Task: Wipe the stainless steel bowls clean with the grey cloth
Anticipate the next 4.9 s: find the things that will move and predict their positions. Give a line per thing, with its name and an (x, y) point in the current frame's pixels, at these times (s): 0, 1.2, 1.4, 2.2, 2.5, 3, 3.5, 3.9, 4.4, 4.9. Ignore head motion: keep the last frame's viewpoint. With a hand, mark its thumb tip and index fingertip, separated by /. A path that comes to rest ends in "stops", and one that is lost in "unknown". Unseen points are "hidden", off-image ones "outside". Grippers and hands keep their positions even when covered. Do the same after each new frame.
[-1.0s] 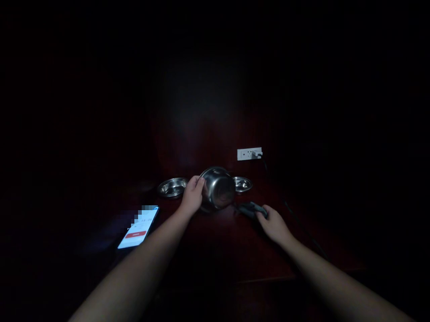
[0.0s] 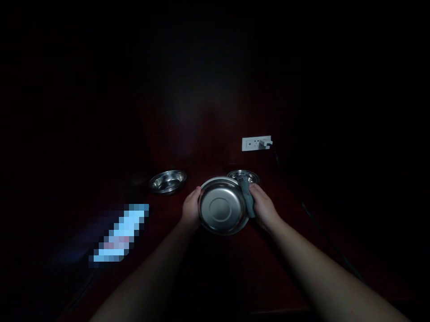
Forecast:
deep stainless steel bowl: (223, 206) (224, 196) (222, 194) (216, 187) (215, 183) (223, 188) stops
grey cloth: (247, 196) (218, 221) (222, 220) (216, 213) (217, 210) (219, 215) (224, 211) (221, 213) (222, 217) (226, 209)
left hand: (202, 187)/(207, 189) (211, 199)/(220, 201) unknown
right hand: (249, 185)/(244, 188) (226, 222)/(224, 219) (226, 218)/(225, 221) (224, 212)/(220, 212) (227, 220)/(214, 207) (230, 225)/(214, 206) (233, 220)/(224, 204) (231, 226)/(219, 208) (230, 226)/(215, 211) (232, 218)/(224, 205)

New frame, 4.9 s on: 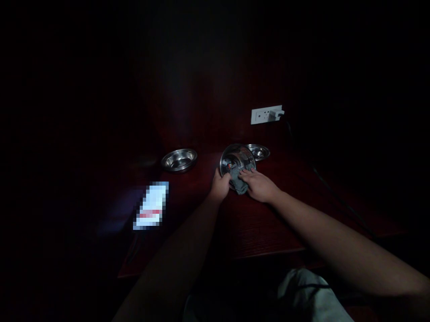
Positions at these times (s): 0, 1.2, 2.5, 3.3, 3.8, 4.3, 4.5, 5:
deep stainless steel bowl: (237, 164) (243, 172) stops
grey cloth: (239, 181) (255, 157) (249, 183) (244, 184) (245, 184) stops
left hand: (229, 176)/(228, 169) (233, 169)/(235, 168) (237, 175)/(232, 167) (237, 171)/(233, 165) (237, 171)/(233, 166) (237, 172)/(232, 164) (238, 172)/(234, 165) (233, 173)/(234, 168)
right hand: (246, 187)/(237, 177) (262, 170)/(253, 150) (250, 190)/(243, 189) (252, 188)/(239, 184) (250, 190)/(239, 184) (250, 190)/(239, 184) (250, 190)/(239, 185) (251, 185)/(238, 183)

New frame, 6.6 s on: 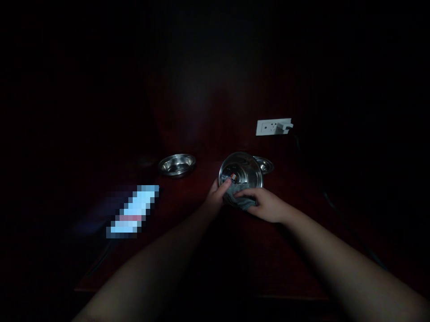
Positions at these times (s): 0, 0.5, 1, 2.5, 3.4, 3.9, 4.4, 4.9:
deep stainless steel bowl: (241, 179) (241, 182) (240, 181) (250, 186) (244, 184) (240, 180) stops
left hand: (230, 180)/(232, 175) (224, 177)/(237, 176) (227, 180)/(232, 175) (237, 184)/(243, 182) (231, 180)/(236, 178) (225, 178)/(227, 174) stops
right hand: (247, 209)/(233, 199) (246, 209)/(228, 194) (247, 205)/(233, 194) (248, 201)/(231, 195) (249, 204)/(246, 208) (253, 208)/(241, 205) (248, 208)/(236, 203) (245, 206)/(235, 200)

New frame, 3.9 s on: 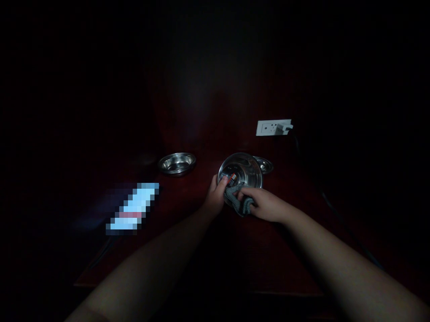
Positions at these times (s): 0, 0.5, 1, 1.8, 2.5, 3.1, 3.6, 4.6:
deep stainless steel bowl: (240, 179) (239, 178) (239, 178) (240, 178) (248, 184) (242, 178) (244, 178) (239, 173)
grey cloth: (239, 199) (238, 199) (238, 194) (237, 191) (245, 178) (238, 186) (240, 190) (238, 196)
left hand: (225, 177)/(227, 173) (224, 175)/(226, 172) (224, 176)/(226, 172) (225, 175)/(228, 173) (237, 189)/(237, 175) (232, 186)/(232, 174) (241, 194)/(237, 176) (230, 182)/(229, 177)
right hand: (251, 206)/(240, 203) (247, 206)/(236, 202) (244, 205)/(234, 199) (243, 202)/(233, 193) (253, 192)/(239, 180) (243, 200)/(240, 197) (240, 203)/(235, 188) (238, 204)/(228, 194)

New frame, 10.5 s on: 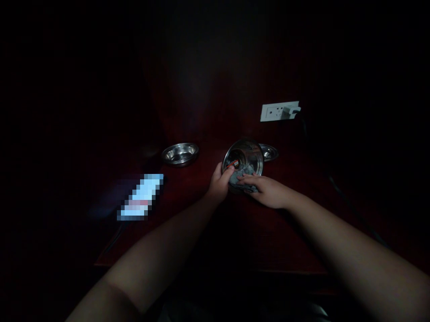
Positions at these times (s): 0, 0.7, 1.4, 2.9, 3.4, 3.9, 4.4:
left hand: (232, 167)/(233, 163) (232, 166)/(234, 163) (232, 166)/(233, 163) (233, 166)/(233, 164) (242, 175)/(236, 166) (233, 168)/(232, 163) (232, 167)/(233, 165)
right hand: (247, 192)/(235, 185) (245, 193)/(235, 185) (244, 193)/(235, 184) (245, 189)/(237, 182) stops

